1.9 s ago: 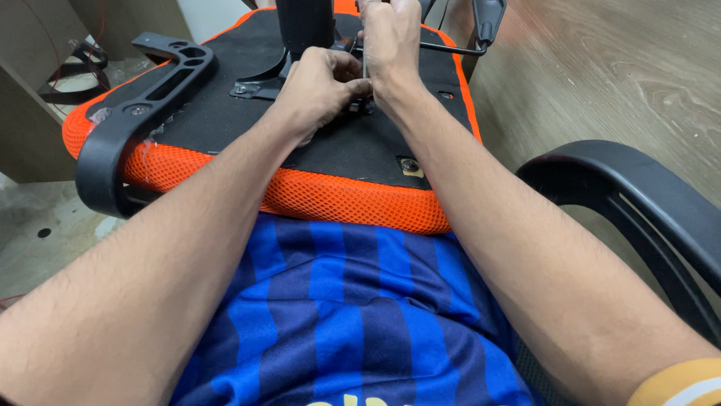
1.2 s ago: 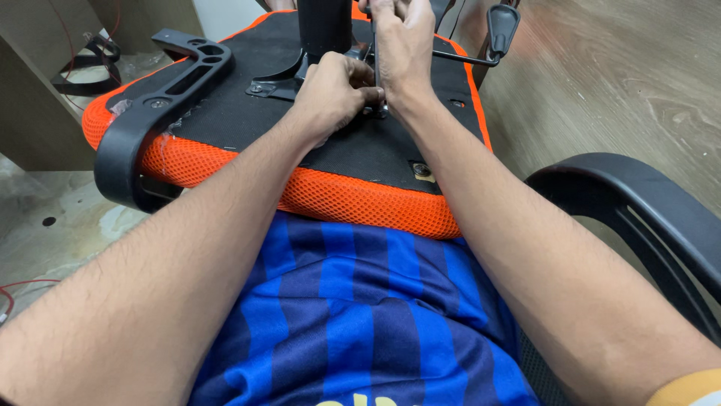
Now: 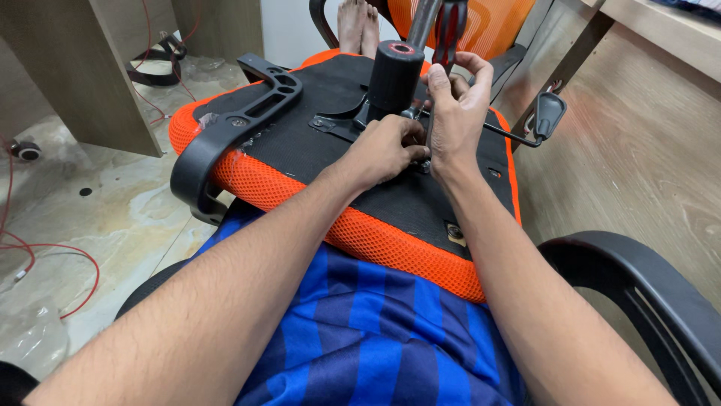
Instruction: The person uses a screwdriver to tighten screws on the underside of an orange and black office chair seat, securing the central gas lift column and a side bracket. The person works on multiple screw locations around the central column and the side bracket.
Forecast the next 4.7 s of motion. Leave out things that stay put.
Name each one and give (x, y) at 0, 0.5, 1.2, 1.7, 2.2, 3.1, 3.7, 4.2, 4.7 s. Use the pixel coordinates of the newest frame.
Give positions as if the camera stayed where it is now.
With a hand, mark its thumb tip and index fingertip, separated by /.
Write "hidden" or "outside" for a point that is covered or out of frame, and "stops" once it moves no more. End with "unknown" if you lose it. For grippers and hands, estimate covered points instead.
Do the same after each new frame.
red and black handled screwdriver: (443, 62) (453, 76) (443, 81) (453, 100) (457, 104) (442, 110) (447, 113) (455, 105) (464, 84)
left hand: (425, 152)/(424, 146) (428, 151)/(426, 145) (438, 151)/(443, 148) (443, 159)/(439, 155) (441, 161)/(441, 156) (440, 161)/(439, 153) (442, 168)/(443, 156) (439, 162)/(444, 153) (440, 158)/(444, 152)
right hand: (440, 68)/(451, 58) (443, 76)/(442, 69) (445, 82)/(446, 65) (472, 87)/(459, 76) (459, 84)/(460, 81) (444, 91)/(435, 99) (458, 91)/(451, 105) (460, 80)/(453, 84) (471, 78)/(472, 58)

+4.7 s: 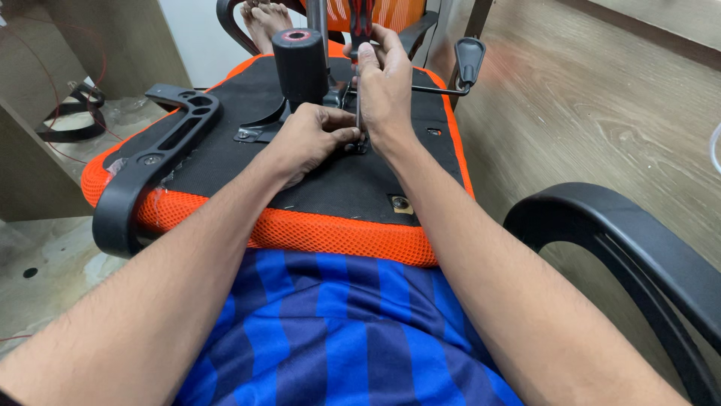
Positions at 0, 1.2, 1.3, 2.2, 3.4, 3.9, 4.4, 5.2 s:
red and black handled screwdriver: (359, 54) (373, 52) (373, 52) (368, 66) (363, 78) (367, 75) (367, 84) (362, 81)
right hand: (362, 46)/(360, 26) (363, 46)/(381, 24) (366, 47)/(382, 20) (358, 58)/(372, 34) (364, 53)/(367, 64) (349, 60)/(356, 49) (365, 56)/(367, 64) (357, 58)/(366, 77)

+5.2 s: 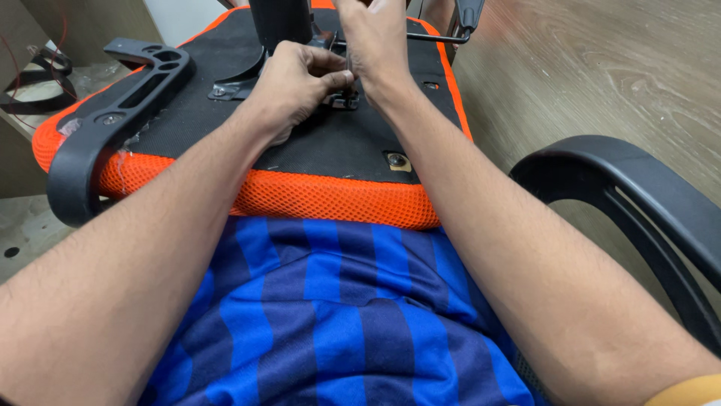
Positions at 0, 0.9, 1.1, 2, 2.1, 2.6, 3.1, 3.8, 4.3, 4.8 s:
red and black handled screwdriver: (350, 20) outside (349, 9) (349, 12) (353, 15) (354, 15) (363, 11) outside (359, 0) (355, 9)
left hand: (351, 76)/(349, 66) (352, 78)/(347, 74) (352, 75)/(354, 60) (343, 72)/(351, 57) (343, 72)/(353, 56) (346, 67)/(356, 57) (349, 61)/(359, 52) (348, 71)/(347, 57) (352, 78)/(348, 66) (350, 78)/(342, 67)
right hand: outside/(354, 15) outside outside outside/(354, 24) outside/(365, 12) outside outside outside outside outside

